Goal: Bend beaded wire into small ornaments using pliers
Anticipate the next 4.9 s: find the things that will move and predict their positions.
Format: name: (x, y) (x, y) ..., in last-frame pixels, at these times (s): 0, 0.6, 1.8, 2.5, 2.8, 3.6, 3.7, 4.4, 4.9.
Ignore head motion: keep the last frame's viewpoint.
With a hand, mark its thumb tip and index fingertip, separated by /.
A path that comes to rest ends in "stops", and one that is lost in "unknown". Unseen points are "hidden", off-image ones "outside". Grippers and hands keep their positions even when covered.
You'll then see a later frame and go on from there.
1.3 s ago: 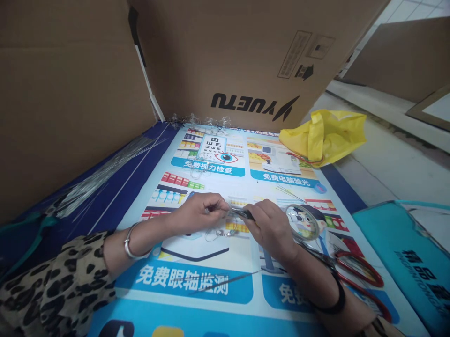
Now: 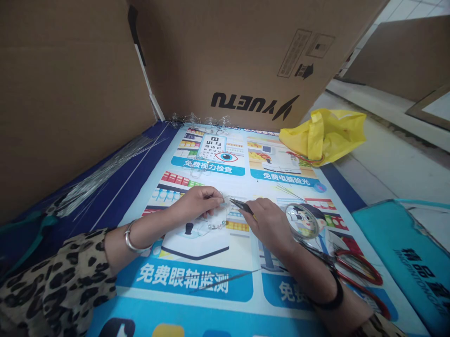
small needle-nose pliers: (243, 206) (241, 210) (281, 196) (300, 216) (294, 208) (227, 219) (219, 221) (215, 223) (232, 203)
beaded silver wire piece: (217, 216) (214, 214) (210, 230) (208, 228) (209, 228) (206, 226) (203, 227) (201, 224) (207, 225)
left hand: (224, 200)/(222, 205) (214, 193)/(217, 193) (213, 213)/(217, 224) (207, 210)/(214, 220) (211, 205)/(213, 206) (211, 207)/(213, 212) (211, 207)/(212, 212) (212, 204)/(214, 211) (213, 208)/(213, 211)
right hand: (243, 211)/(248, 210) (240, 214)/(244, 212) (284, 202)/(287, 206) (305, 222)/(308, 224) (293, 213)/(294, 215) (232, 222)/(225, 218) (227, 221)/(218, 214) (225, 218)/(222, 221) (229, 207)/(228, 207)

